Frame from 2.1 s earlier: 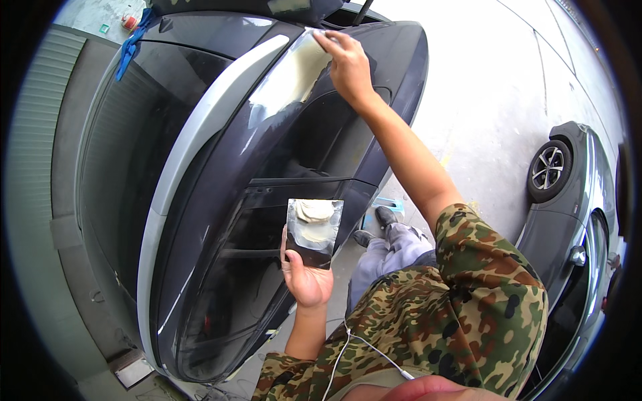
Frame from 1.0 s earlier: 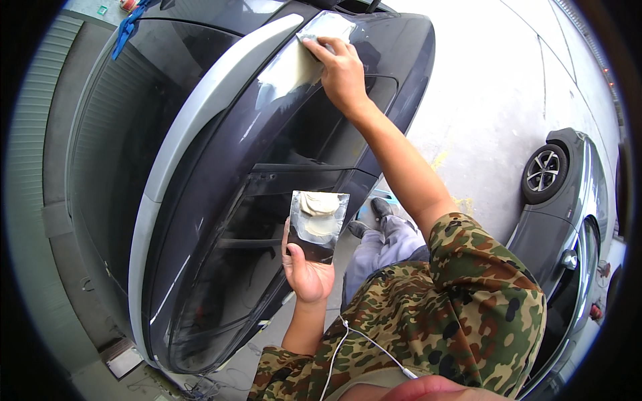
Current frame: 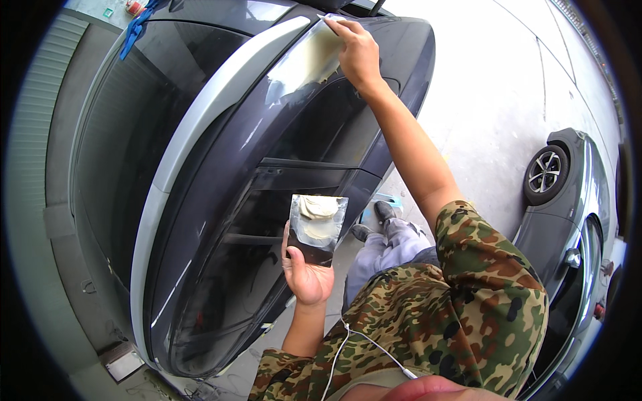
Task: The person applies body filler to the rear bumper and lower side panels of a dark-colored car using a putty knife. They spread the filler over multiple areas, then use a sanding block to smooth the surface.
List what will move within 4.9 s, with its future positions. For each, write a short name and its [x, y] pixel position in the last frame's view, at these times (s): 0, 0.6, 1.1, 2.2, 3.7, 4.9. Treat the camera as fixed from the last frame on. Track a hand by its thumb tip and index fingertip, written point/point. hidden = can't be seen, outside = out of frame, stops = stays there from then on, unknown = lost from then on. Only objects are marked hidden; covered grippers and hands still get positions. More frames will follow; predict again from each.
metal plate with mound of cream filler: [316, 229] [313, 228] [299, 199] [301, 261] [318, 207] [299, 195]
wide metal filler spreader: [337, 21] [286, 87] [328, 108] [322, 71] [329, 177] [350, 146]
left hand: [289, 250]/[290, 218] [285, 250]/[285, 218] [276, 224]/[282, 197] [282, 280]/[283, 255] [293, 227]/[299, 203] [288, 217]/[282, 194]
right hand: [343, 44]/[324, 24] [293, 111]/[270, 98] [343, 114]/[329, 78] [334, 77]/[323, 63] [353, 182]/[326, 173] [355, 138]/[341, 127]

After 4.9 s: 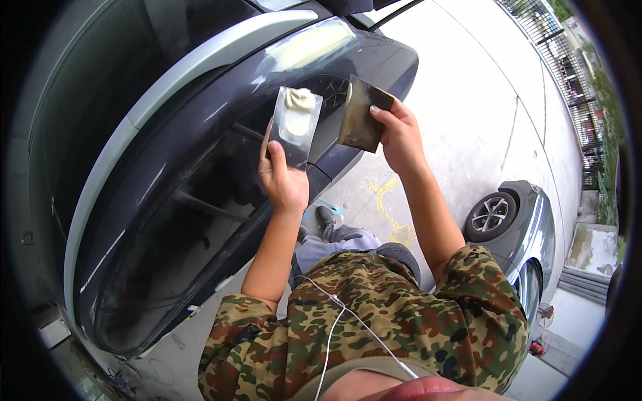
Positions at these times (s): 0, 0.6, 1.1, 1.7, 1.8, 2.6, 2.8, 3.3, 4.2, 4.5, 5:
metal plate with mound of cream filler: [294, 127] [303, 164] [316, 173] [322, 179] [323, 180] [313, 184] [316, 185] [317, 190] [302, 187] [289, 179] [291, 181]
wide metal filler spreader: [364, 114] [395, 62] [409, 41] [375, 51] [364, 56] [409, 39] [410, 38] [395, 35] [318, 68] [372, 50] [395, 25]
left hand: [272, 141]/[277, 118] [277, 177]/[286, 153] [289, 186]/[300, 162] unknown
right hand: [373, 111]/[366, 94] [397, 58]/[396, 40] [413, 51]/[409, 33] [384, 68]/[375, 42] [376, 71]/[366, 45] [415, 50]/[411, 30] [418, 50]/[413, 29] [403, 50]/[396, 28] [327, 90]/[309, 67] [373, 60]/[365, 39] [399, 41]/[393, 21]

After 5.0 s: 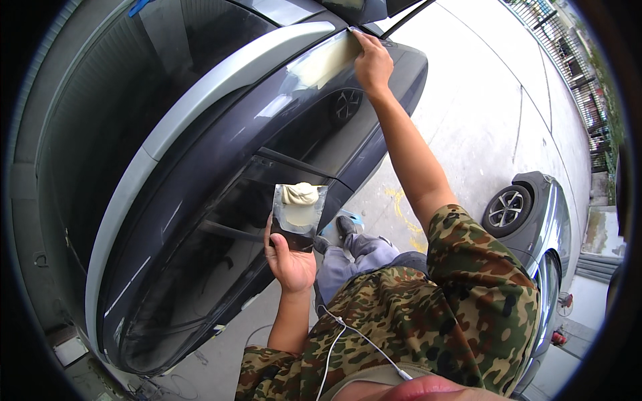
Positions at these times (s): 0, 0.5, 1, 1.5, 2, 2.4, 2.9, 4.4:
metal plate with mound of cream filler: [296, 216] [299, 218] [289, 217] [283, 214] [286, 215] [281, 212] [271, 213] [306, 196]
wide metal filler spreader: [356, 35] [311, 68] [280, 106] [348, 35] [351, 35] [309, 65] [260, 113] [339, 159]
right hand: [365, 50]/[354, 31] [312, 88]/[296, 69] [283, 121]/[262, 108] [358, 54]/[347, 35] [351, 56]/[340, 36] [308, 82]/[293, 64] [256, 137]/[236, 125] [354, 168]/[334, 151]

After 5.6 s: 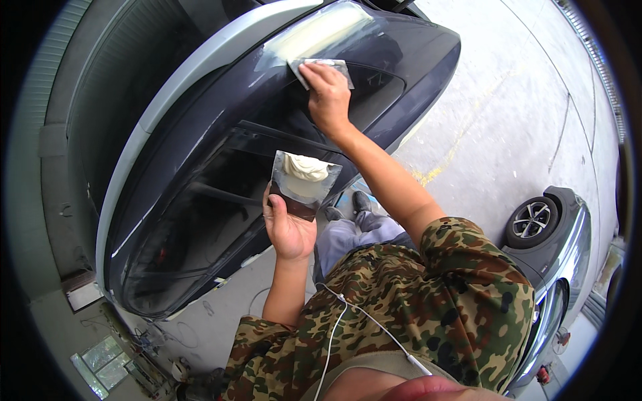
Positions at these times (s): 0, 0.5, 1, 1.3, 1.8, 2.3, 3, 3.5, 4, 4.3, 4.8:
metal plate with mound of cream filler: [300, 184] [313, 168] [279, 176] [253, 196] [279, 183] [263, 214] [257, 249] [301, 259] [280, 256] [282, 226] [218, 251]
wide metal filler spreader: [322, 72] [336, 89] [309, 151] [281, 116] [261, 131] [333, 141] [329, 151] [321, 167] [314, 168] [344, 142] [281, 161]
left hand: [270, 199]/[278, 171] [284, 189]/[289, 159] [255, 200]/[259, 173] [241, 218]/[240, 197] [261, 205]/[264, 185] [255, 238]/[254, 217] [253, 272]/[248, 254] [293, 285]/[285, 264] [272, 279]/[266, 257] [265, 247]/[267, 219] [207, 273]/[208, 244]
right hand: [313, 81]/[303, 67] [356, 88]/[339, 69] [319, 155]/[295, 150] [287, 96]/[276, 95] [279, 116]/[268, 121] [335, 136]/[335, 140] [329, 150]/[329, 147] [323, 168]/[329, 164] [315, 166]/[311, 163] [340, 138]/[345, 134] [278, 158]/[279, 152]

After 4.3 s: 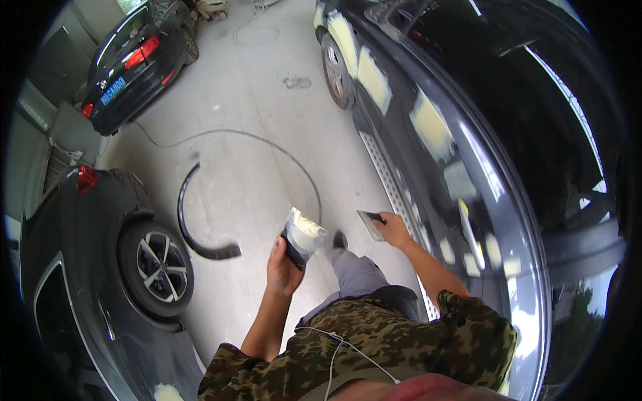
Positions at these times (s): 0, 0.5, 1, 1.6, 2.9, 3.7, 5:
metal plate with mound of cream filler: [302, 237] [249, 206] [254, 160] [285, 168] [294, 188] [309, 36] [330, 34]
wide metal filler spreader: [372, 225] [334, 197] [417, 254] [386, 185] [381, 188] [373, 227] [381, 34]
left hand: [278, 238]/[294, 222] [221, 209]/[242, 193] [224, 161]/[246, 151] [259, 165]/[279, 153] [267, 177]/[286, 168] [299, 26]/[314, 33] [317, 25]/[332, 30]
right hand: [374, 220]/[377, 221] [336, 194]/[338, 190] [414, 256]/[419, 254] [385, 183]/[387, 181] [380, 183]/[381, 181] [376, 216]/[382, 220] [394, 36]/[390, 36]

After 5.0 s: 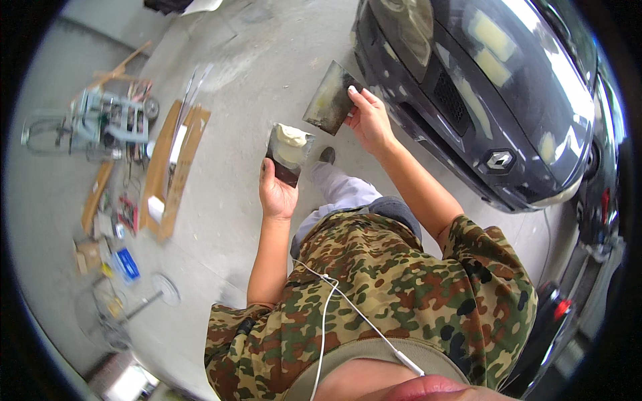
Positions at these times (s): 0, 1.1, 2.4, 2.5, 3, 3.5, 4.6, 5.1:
metal plate with mound of cream filler: [287, 153] [302, 177] [264, 143] [262, 139] [265, 137] [256, 116] [337, 129] [331, 128]
wide metal filler spreader: [333, 98] [315, 114] [332, 120] [317, 127] [276, 130] [357, 86] [447, 23] [438, 20]
left hand: [265, 160]/[278, 143] [274, 171]/[292, 161] [239, 154]/[252, 135] [240, 151]/[252, 130] [256, 148]/[260, 127] [231, 134]/[242, 110] [306, 140]/[318, 115] [299, 140]/[312, 115]
right hand: [350, 91]/[342, 91] [341, 101]/[330, 102] [338, 109]/[334, 103] [323, 119]/[321, 108] [280, 132]/[276, 119] [364, 76]/[359, 68] [447, 27]/[449, 17] [440, 26]/[441, 16]

